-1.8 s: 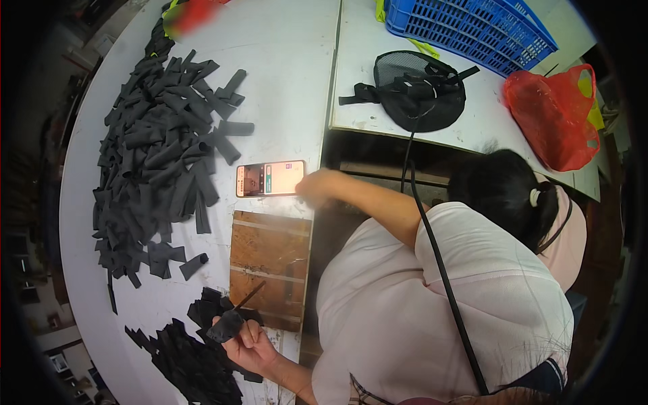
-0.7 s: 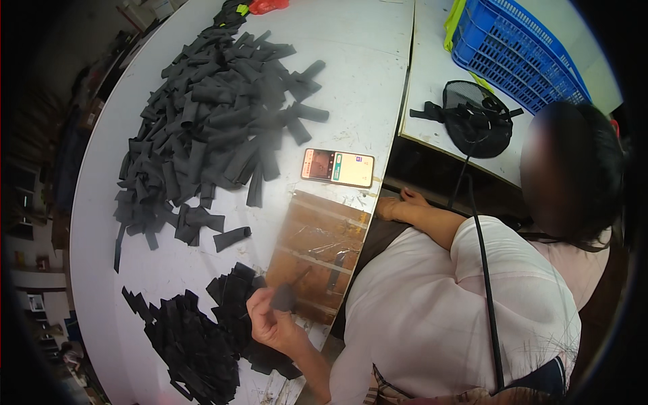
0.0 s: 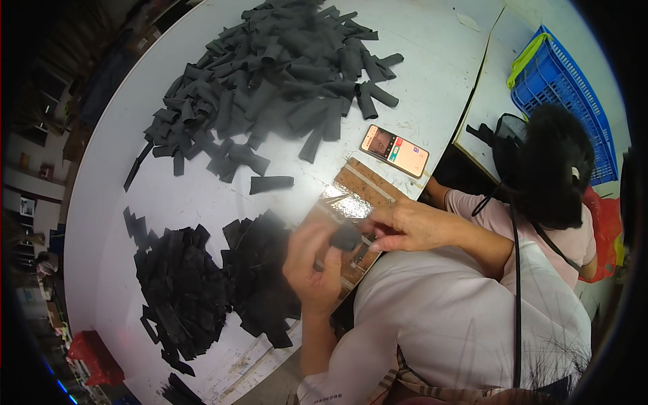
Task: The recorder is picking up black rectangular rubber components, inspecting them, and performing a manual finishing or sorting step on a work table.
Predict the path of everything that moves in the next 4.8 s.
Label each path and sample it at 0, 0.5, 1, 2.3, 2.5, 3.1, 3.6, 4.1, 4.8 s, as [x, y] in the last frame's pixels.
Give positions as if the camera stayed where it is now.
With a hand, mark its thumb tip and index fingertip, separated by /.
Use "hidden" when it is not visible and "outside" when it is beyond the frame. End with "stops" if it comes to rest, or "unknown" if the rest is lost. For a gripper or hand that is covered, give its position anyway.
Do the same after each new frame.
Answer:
black fabric sleeve: [345, 237] [331, 241] [346, 239] [349, 238] [349, 239] [333, 243] [328, 246] [295, 258] [273, 269]
left hand: [335, 241]/[328, 231] [322, 247]/[322, 249] [350, 243]/[345, 231] [351, 234]/[347, 225] [336, 242]/[335, 235] [320, 243]/[319, 239] [316, 245]/[313, 243] [286, 252]/[287, 252] [280, 256]/[276, 258]
right hand: [383, 259]/[379, 239] [352, 245]/[354, 236] [358, 239]/[360, 226] [348, 245]/[349, 233] [344, 247]/[345, 232] [340, 249]/[349, 236] [341, 253]/[347, 238] [326, 255]/[344, 245] [320, 256]/[330, 252]

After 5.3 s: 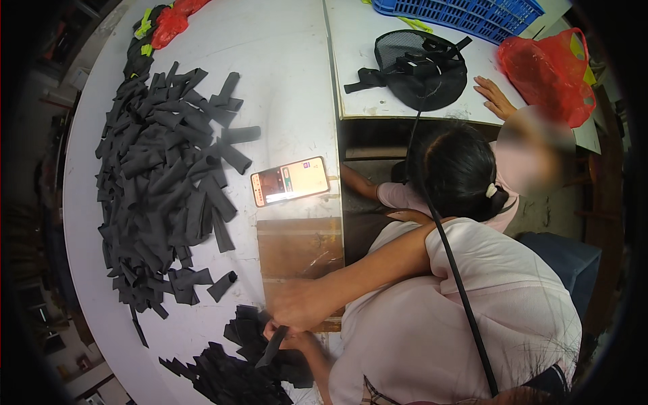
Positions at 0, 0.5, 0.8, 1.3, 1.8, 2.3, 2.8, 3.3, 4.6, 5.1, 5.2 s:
black fabric sleeve: [272, 346] [273, 345] [272, 345] [273, 344] [269, 340] [267, 339] [265, 336] [267, 335] [259, 321] stops
left hand: [279, 321]/[279, 323] [278, 321]/[280, 324] [279, 320]/[277, 323] [279, 319]/[279, 322] [277, 323]/[276, 322] [286, 329]/[286, 329] [269, 326]/[272, 325] [271, 328]/[269, 335] [279, 324]/[288, 331] stops
right hand: [295, 331]/[296, 319] [294, 329]/[293, 316] [295, 330]/[293, 317] [294, 330]/[293, 316] [288, 324]/[290, 311] [288, 331]/[290, 316] [289, 329]/[286, 315] [288, 332]/[284, 315] [282, 336]/[281, 321] stops

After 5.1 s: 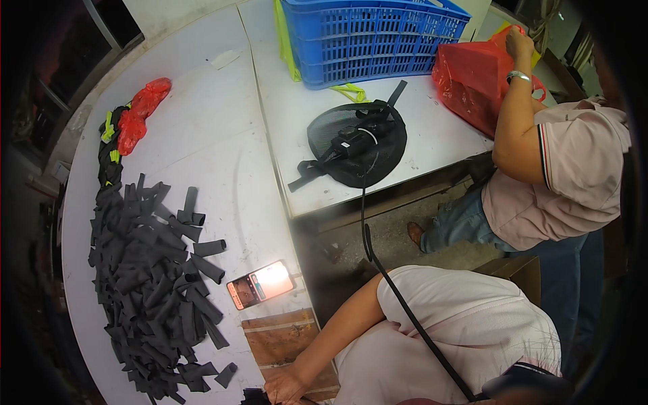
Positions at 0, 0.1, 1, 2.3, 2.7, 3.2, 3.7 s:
black fabric sleeve: [264, 399] [264, 399] [265, 398] hidden outside stops
right hand: outside/[283, 397] outside/[284, 396] outside/[283, 396] [287, 402]/[281, 397] outside stops

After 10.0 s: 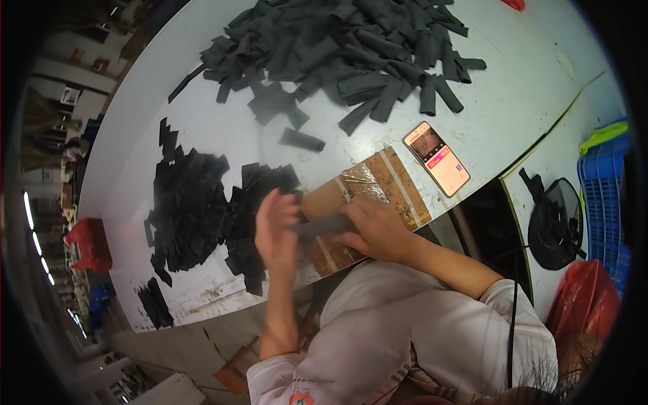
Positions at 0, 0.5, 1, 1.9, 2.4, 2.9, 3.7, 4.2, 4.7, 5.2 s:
black fabric sleeve: [324, 226] [328, 231] [337, 45] hidden hidden hidden hidden hidden hidden hidden
black fabric sleeve: hidden hidden hidden [287, 225] [335, 259] [343, 256] [314, 266] [315, 257] [329, 252] [359, 269]
left hand: [294, 220]/[277, 193] [311, 238]/[316, 214] [288, 179]/[276, 181] [289, 245]/[289, 234] [310, 302]/[305, 277] [332, 292]/[330, 280] [341, 280]/[337, 276] [333, 271]/[328, 268] [342, 265]/[334, 255] [352, 282]/[347, 262]
right hand: [341, 240]/[346, 219] [350, 232]/[338, 217] [339, 116]/[335, 105] [342, 254]/[341, 258] [332, 259]/[327, 248] [339, 257]/[334, 250] [339, 280]/[338, 273] [346, 270]/[339, 265] [349, 263]/[348, 260] [355, 254]/[362, 253]

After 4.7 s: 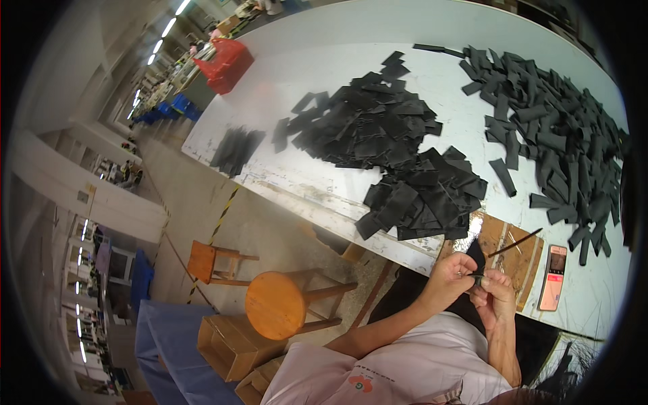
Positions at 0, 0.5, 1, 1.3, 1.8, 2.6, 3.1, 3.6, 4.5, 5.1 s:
black fabric sleeve: [476, 261] [489, 291] [485, 271] [490, 265] [508, 292] [510, 224] [498, 231] [514, 240] [516, 244] [508, 251]
left hand: [472, 279]/[475, 267] [480, 295]/[491, 278] [481, 281]/[489, 266] [483, 276]/[490, 265] [505, 277]/[503, 270] [501, 216]/[516, 200] [500, 214]/[512, 208] [511, 232]/[519, 215] [524, 253]/[524, 247] [522, 248]/[524, 244]
right hand: [482, 282]/[482, 279] [498, 278]/[495, 284] [495, 274]/[498, 275] [498, 275]/[501, 273] [520, 283]/[520, 282] [521, 224]/[511, 232] [519, 223]/[515, 239] [515, 235]/[512, 242] [511, 252]/[511, 250] [503, 257]/[505, 252]

